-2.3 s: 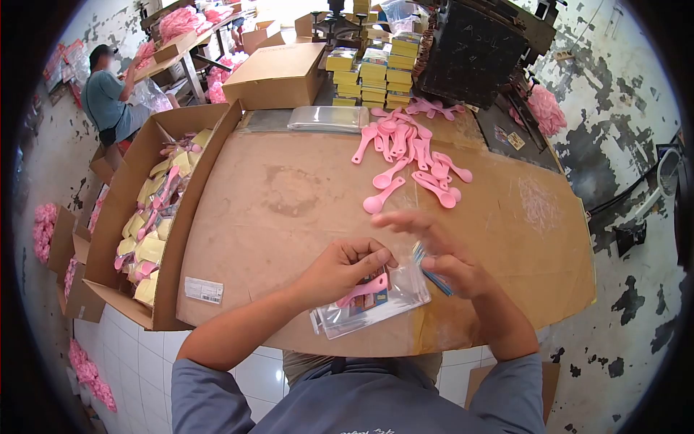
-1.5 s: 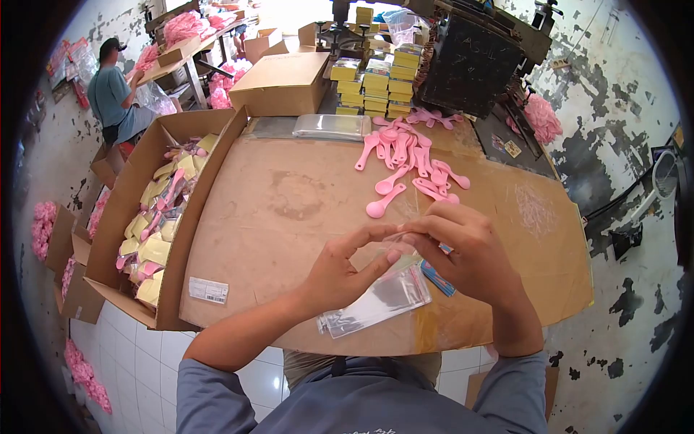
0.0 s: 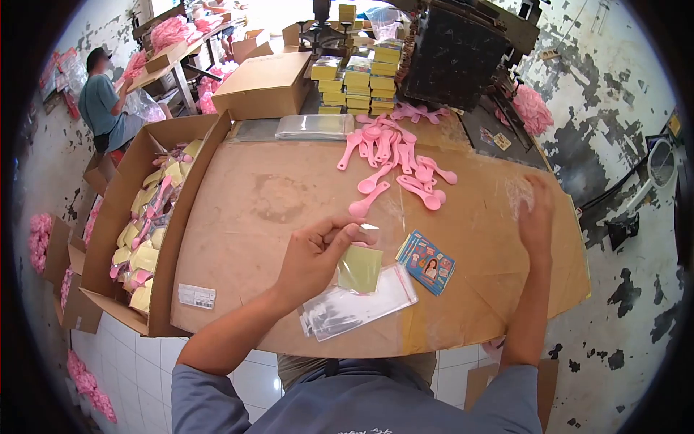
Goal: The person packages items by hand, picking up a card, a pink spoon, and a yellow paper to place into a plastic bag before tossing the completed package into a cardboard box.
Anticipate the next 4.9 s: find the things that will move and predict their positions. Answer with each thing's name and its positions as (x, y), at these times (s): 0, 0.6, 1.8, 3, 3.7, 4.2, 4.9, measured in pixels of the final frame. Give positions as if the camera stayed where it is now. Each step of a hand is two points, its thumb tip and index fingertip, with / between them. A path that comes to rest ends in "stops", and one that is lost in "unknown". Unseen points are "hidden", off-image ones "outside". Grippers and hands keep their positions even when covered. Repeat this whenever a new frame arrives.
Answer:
clear bag packed with card and pink spoon: (359, 267) (375, 265) (377, 270) (166, 151) hidden hidden hidden
clear plastic bag: hidden hidden hidden (356, 299) (361, 281) (361, 268) (368, 265)
blue picture card with yellow back: (430, 266) (430, 266) (430, 266) (430, 266) (435, 247) (404, 285) (408, 251)
left hand: (354, 228)/(365, 220) (364, 246)/(372, 235) (361, 248)/(373, 241) (250, 169)/(261, 158) (366, 271)/(363, 263) (355, 248)/(356, 243) (369, 264)/(366, 237)
right hand: (522, 201)/(527, 178) (394, 245)/(386, 234) (400, 252)/(394, 243) (436, 245)/(437, 228) (441, 243)/(436, 234) (406, 281)/(396, 274) (411, 247)/(406, 236)

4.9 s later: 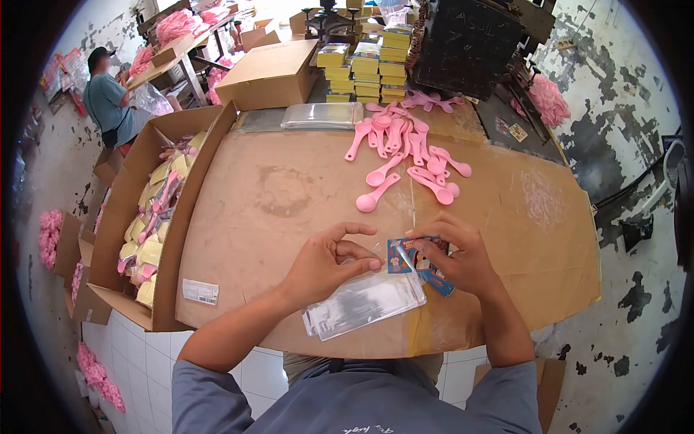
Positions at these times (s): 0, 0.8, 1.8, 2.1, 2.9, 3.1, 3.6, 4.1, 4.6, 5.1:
clear plastic bag: (374, 264) (370, 264) (369, 271) (371, 261) (367, 283) (364, 280) (385, 278) (379, 270) (360, 291) (358, 282)
blue picture card with yellow back: (413, 256) (419, 221) (358, 277) (355, 273) (356, 289) (356, 291) (360, 303) (349, 311) (332, 316) (332, 301)
pink plastic spoon: (433, 187) (433, 187) (426, 183) (412, 201) (390, 235) (353, 284) (381, 290) (367, 271) (361, 268) (357, 266)
left hand: (374, 263)/(373, 234) (369, 250)/(367, 226) (372, 259)/(377, 240) (369, 253)/(376, 234) (374, 257)/(380, 241) (371, 254)/(380, 241) (371, 267)/(386, 239) (374, 273)/(381, 232) (367, 269)/(366, 226) (358, 252)/(362, 218)
right hand: (420, 246)/(414, 235) (438, 218)/(443, 196) (438, 197)/(438, 188) (421, 216)/(414, 196) (416, 217)/(411, 194) (405, 232)/(391, 222) (399, 262)/(397, 252) (393, 242)/(395, 235) (379, 243)/(373, 221) (547, 201)/(543, 198)

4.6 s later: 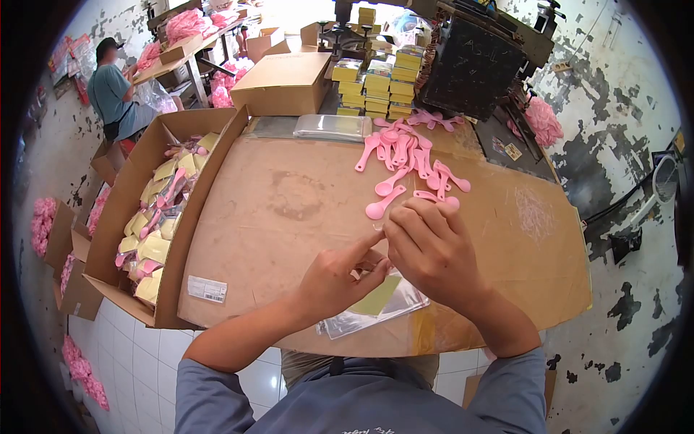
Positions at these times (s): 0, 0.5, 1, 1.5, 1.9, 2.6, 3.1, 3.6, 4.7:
clear plastic bag: (376, 288) (374, 280) (384, 273) (392, 270) (396, 271) (392, 265) (373, 221) hidden hidden
blue picture card with yellow back: (375, 295) (372, 285) (383, 279) (392, 274) (396, 273) (393, 268) (377, 223) hidden hidden
pink plastic spoon: (387, 261) (380, 261) (384, 255) (392, 248) (396, 248) (392, 239) hidden hidden hidden
clear plastic bag: hidden hidden hidden hidden hidden hidden (376, 300) (378, 294) (385, 267)
blue picture card with yellow back: (445, 271) (445, 271) (445, 271) (445, 271) (445, 271) (445, 271) (445, 271) (444, 262) (423, 273)
left hand: (382, 268)/(383, 228) (377, 251)/(379, 221) (377, 244)/(383, 240) (380, 249)/(388, 240) (372, 255)/(384, 244) (374, 241)/(377, 231) (358, 229)/(360, 218) (383, 284)/(382, 264) (366, 250)/(374, 244)
right hand: (397, 242)/(394, 222) (540, 211)/(536, 209) (442, 252)/(438, 230) (412, 249)/(406, 244) (421, 252)/(412, 247) (408, 268)/(402, 248) (431, 237)/(427, 221) (448, 262)/(448, 251) (423, 271)/(418, 264)

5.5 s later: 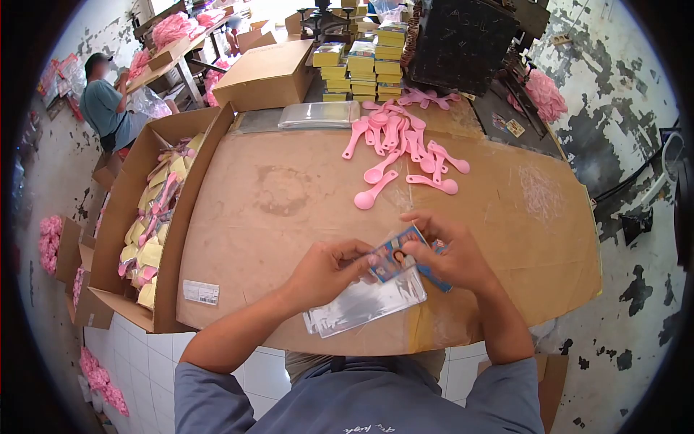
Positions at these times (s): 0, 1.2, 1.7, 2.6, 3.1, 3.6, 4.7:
clear plastic bag: (368, 273) (357, 263) (354, 276) (355, 270) (358, 270) (356, 275) (347, 302)
blue picture card with yellow back: (397, 254) (349, 266) (348, 282) (348, 278) (350, 278) (352, 280) (343, 311)
pink plastic spoon: (434, 183) (392, 217) (382, 222) (402, 207) (401, 205) (372, 234) (341, 322)
left hand: (376, 261)/(380, 261) (362, 241)/(367, 235) (366, 246)/(375, 236) (362, 248)/(368, 236) (365, 244)/(370, 230) (362, 240)/(374, 235) (373, 268)/(378, 239)
right hand: (407, 249)/(403, 230) (398, 205)/(392, 168) (394, 212)/(399, 175) (416, 197)/(425, 162) (418, 193)/(427, 160) (386, 227)/(392, 194) (385, 251)/(386, 238)

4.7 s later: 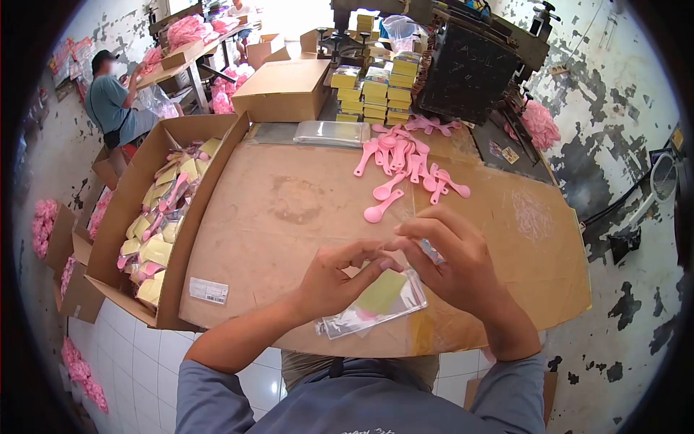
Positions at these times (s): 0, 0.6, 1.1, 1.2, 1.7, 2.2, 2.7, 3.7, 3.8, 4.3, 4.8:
clear plastic bag: (378, 289) (372, 281) (368, 260) (370, 257) (377, 270) (384, 274) (390, 274) (389, 273) stops
blue picture card with yellow back: (381, 292) (372, 287) (366, 271) (368, 268) (376, 278) (384, 278) (390, 278) (389, 275) stops
pink plastic spoon: (365, 311) (373, 277) (378, 252) (379, 250) (388, 257) (397, 248) hidden hidden hidden hidden (399, 244)
left hand: (389, 268)/(395, 243) (381, 267)/(388, 234) (367, 242)/(372, 224) (367, 240)/(372, 225) (373, 246)/(378, 239) (370, 242)/(375, 239) (377, 251)/(382, 244) (371, 250)/(379, 246) (372, 251)/(377, 247) (374, 252)/(378, 245) (371, 247)/(376, 241)
right hand: (405, 251)/(407, 239) (405, 231)/(407, 219) (547, 215)/(546, 199) (554, 221)/(554, 202) (408, 264)/(403, 238) (400, 253)/(396, 245) (408, 251)/(403, 246) (412, 251)/(403, 247) (408, 252)/(401, 247) (407, 253)/(401, 246) (405, 255)/(398, 236)

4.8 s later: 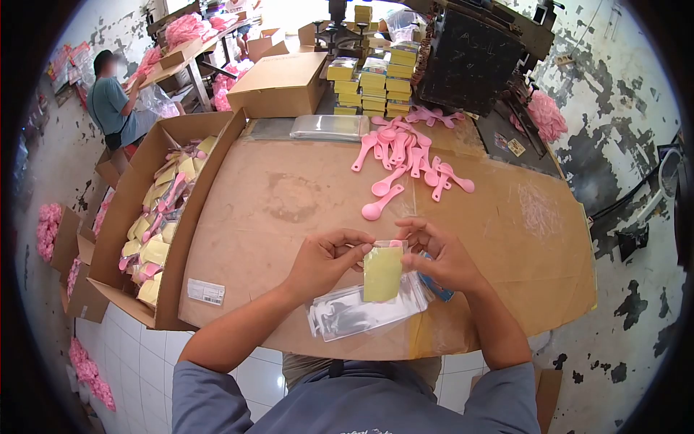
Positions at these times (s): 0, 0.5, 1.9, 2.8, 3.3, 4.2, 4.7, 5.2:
clear plastic bag: (383, 271) (383, 251) hidden hidden hidden hidden hidden hidden
blue picture card with yellow back: (383, 275) (383, 254) hidden hidden hidden hidden hidden hidden
pink plastic spoon: (396, 244) (395, 221) hidden hidden hidden hidden hidden hidden
clear plastic bag: (369, 306) (369, 306) (372, 303) (371, 276) (371, 282) (369, 277) (369, 276) (364, 287)
blue picture card with yellow back: (438, 285) (438, 285) (442, 248) (430, 236) (409, 257) (362, 284) (363, 277) (364, 291)
pink plastic spoon: (459, 179) (459, 179) (459, 179) (459, 179) (459, 179) (444, 178) (413, 225) (362, 291)
left hand: (366, 247)/(372, 240) (376, 262)/(379, 247) (381, 284)/(378, 275) (378, 263)/(376, 241) (385, 274)/(386, 246) (374, 258)/(378, 246) (376, 259)/(381, 244) (373, 253)/(383, 252)
right hand: (402, 256)/(395, 236) (403, 255)/(397, 238) (454, 250)/(453, 242) (440, 237)/(437, 221) (418, 251)/(420, 230) (444, 185)/(440, 172) (429, 197)/(428, 184) (398, 240)/(395, 215)

